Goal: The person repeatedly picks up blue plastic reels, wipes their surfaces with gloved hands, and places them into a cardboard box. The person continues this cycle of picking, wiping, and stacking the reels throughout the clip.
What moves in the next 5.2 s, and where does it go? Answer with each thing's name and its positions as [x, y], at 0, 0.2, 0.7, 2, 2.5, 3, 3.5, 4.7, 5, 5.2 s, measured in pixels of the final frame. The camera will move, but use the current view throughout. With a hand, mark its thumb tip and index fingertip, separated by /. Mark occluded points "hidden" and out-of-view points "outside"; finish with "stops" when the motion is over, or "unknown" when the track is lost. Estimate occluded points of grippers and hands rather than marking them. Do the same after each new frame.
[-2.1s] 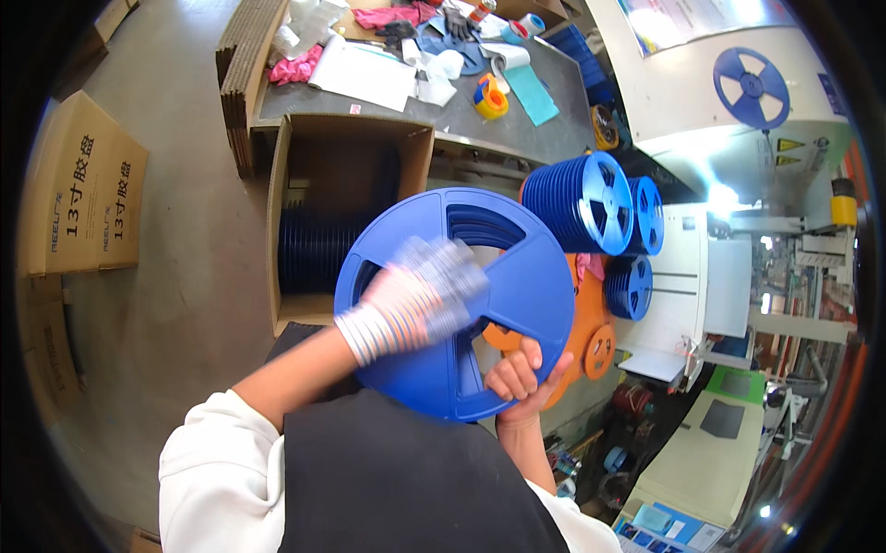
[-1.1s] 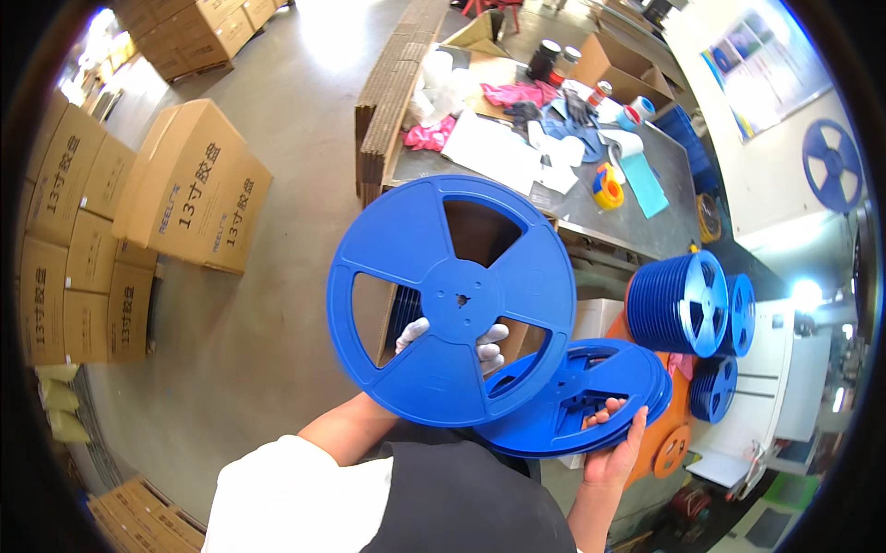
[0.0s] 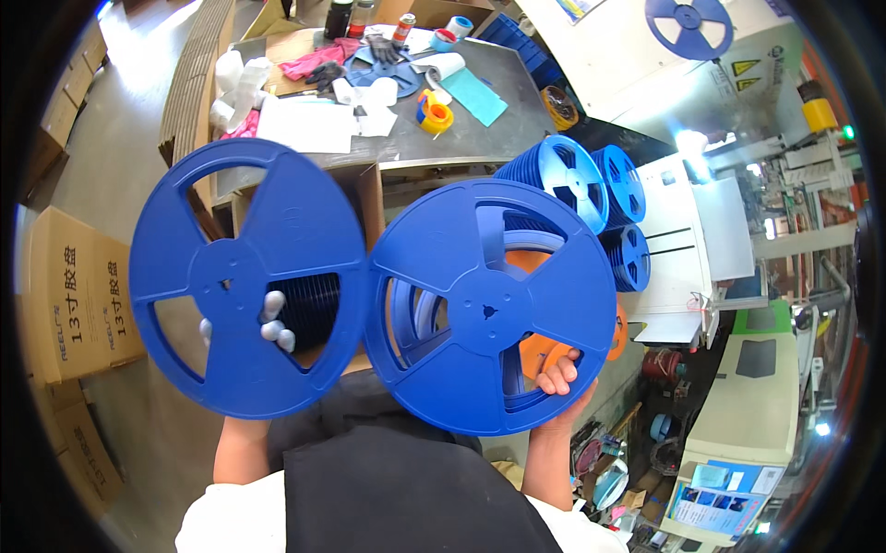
blue plastic reel: [238, 281] [220, 283] [309, 295] hidden hidden hidden hidden hidden hidden hidden
blue plastic reel: [490, 308] [487, 304] [493, 333] [454, 319] [447, 325] [440, 331] [443, 335] [324, 299] [328, 293] [333, 291]
small stack of blue plastic reels: [491, 310] [489, 307] [504, 337] [458, 321] [451, 327] [444, 333] [445, 337] [498, 327] stops
left hand: [212, 319]/[259, 283] [200, 314]/[244, 280] [310, 300]/[331, 304] [492, 354]/[499, 308] [437, 333]/[438, 290] [433, 360]/[433, 314] [424, 358]/[433, 323] [299, 331]/[358, 304] [307, 335]/[346, 293] [316, 308]/[356, 289]
right hand: [599, 373]/[574, 351] [595, 369]/[573, 344] [572, 349]/[551, 340] [554, 356]/[542, 351] unknown

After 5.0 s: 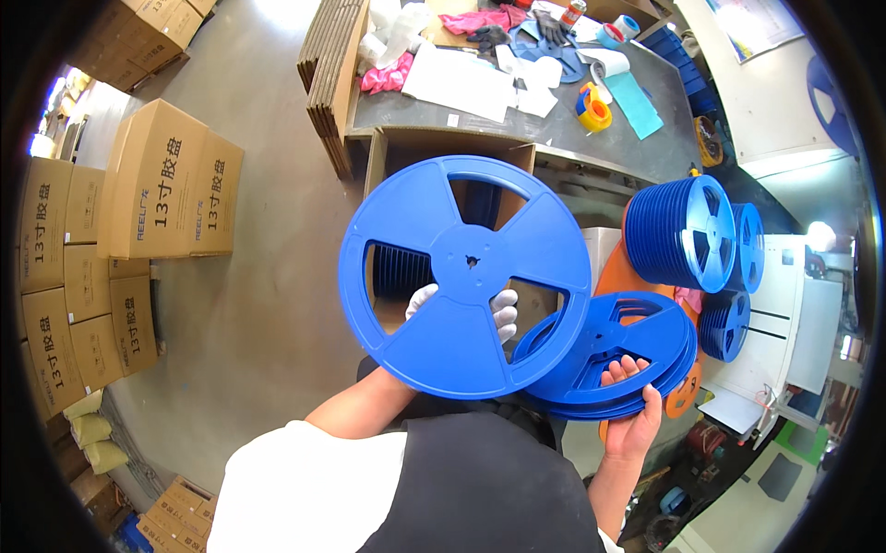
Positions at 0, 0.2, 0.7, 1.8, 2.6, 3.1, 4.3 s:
blue plastic reel: [468, 271] [468, 266] [442, 238] hidden hidden hidden hidden
blue plastic reel: [602, 346] [602, 339] [599, 320] [570, 313] [562, 310] [545, 299] [453, 247]
small stack of blue plastic reels: [606, 357] [606, 350] [606, 329] [572, 314] [566, 316] [577, 306] [613, 326]
left hand: [430, 308]/[486, 277] [444, 278]/[492, 272] [443, 245]/[454, 252] [526, 298]/[528, 243] [433, 266]/[426, 236] [511, 321]/[496, 275] [386, 274]/[434, 265]
right hand: [649, 382]/[642, 359] [649, 376]/[639, 357] [638, 358]/[632, 347] [660, 369]/[642, 356] [665, 368]/[641, 353] [616, 365]/[594, 321] [680, 353]/[653, 332]

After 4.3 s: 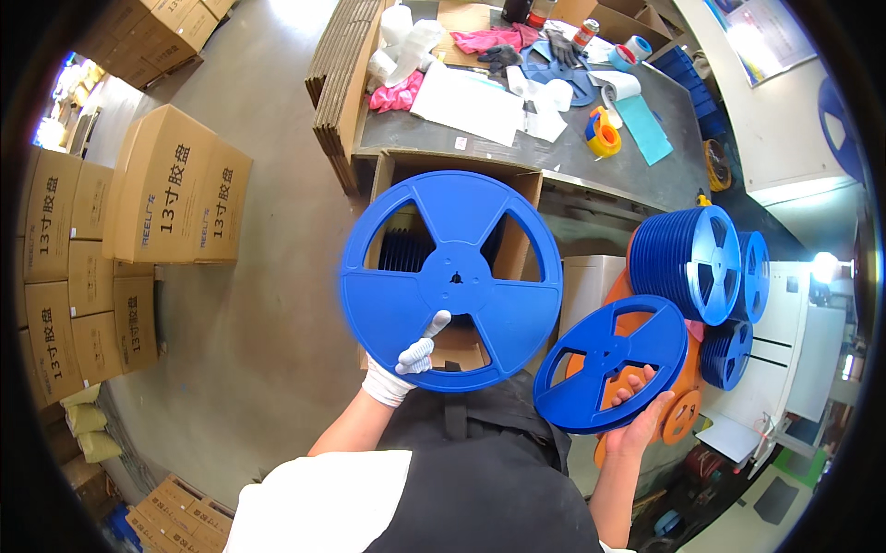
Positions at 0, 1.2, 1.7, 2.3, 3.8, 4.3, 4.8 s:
blue plastic reel: [453, 281] [457, 257] hidden hidden hidden hidden hidden
small stack of blue plastic reels: [611, 362] [623, 342] [578, 344] [553, 354] [454, 277] [453, 248] hidden
left hand: [384, 305]/[433, 298] [440, 256]/[445, 270] [481, 278]/[473, 238] [469, 307]/[460, 269] [432, 293]/[475, 294] [450, 252]/[456, 260] [414, 310]/[407, 319]
right hand: [675, 392]/[650, 369] [672, 387]/[646, 373] [655, 401]/[638, 406] [647, 412]/[618, 418] [603, 386]/[594, 375] [603, 392]/[596, 386] [675, 347]/[691, 337]

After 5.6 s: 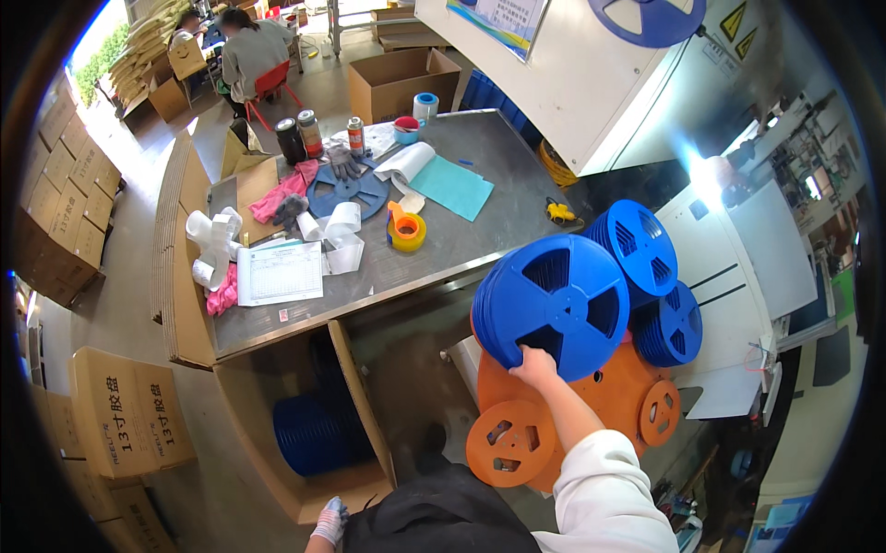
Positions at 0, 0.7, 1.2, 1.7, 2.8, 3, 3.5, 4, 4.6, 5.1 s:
tall stack of blue plastic reels: [555, 308] [381, 480] [357, 495] [393, 492] [418, 493] [420, 492] [426, 498] [438, 507] [424, 494] [437, 493]
blue plastic reel: [562, 306] [369, 485] [344, 501] [380, 495] [285, 462] [279, 458] [293, 412] [315, 407] hidden hidden
blue plastic reel: hidden hidden hidden hidden [399, 499] [400, 498] [408, 498] [426, 506] [404, 502] [381, 472]
left hand: [336, 497]/[340, 499] [274, 466]/[276, 450] outside/[370, 532] [283, 471]/[273, 451] [262, 519]/[270, 505] [263, 513]/[268, 498] [297, 439]/[302, 441] [329, 440]/[309, 419] [330, 509]/[340, 504] [318, 511]/[317, 499]
right hand: [510, 372]/[518, 352] [493, 528]/[463, 527] outside outside [478, 517]/[452, 511] [480, 515]/[457, 510] [486, 522]/[464, 515] [508, 538]/[486, 532] [538, 543]/[498, 548] [509, 497]/[464, 492]

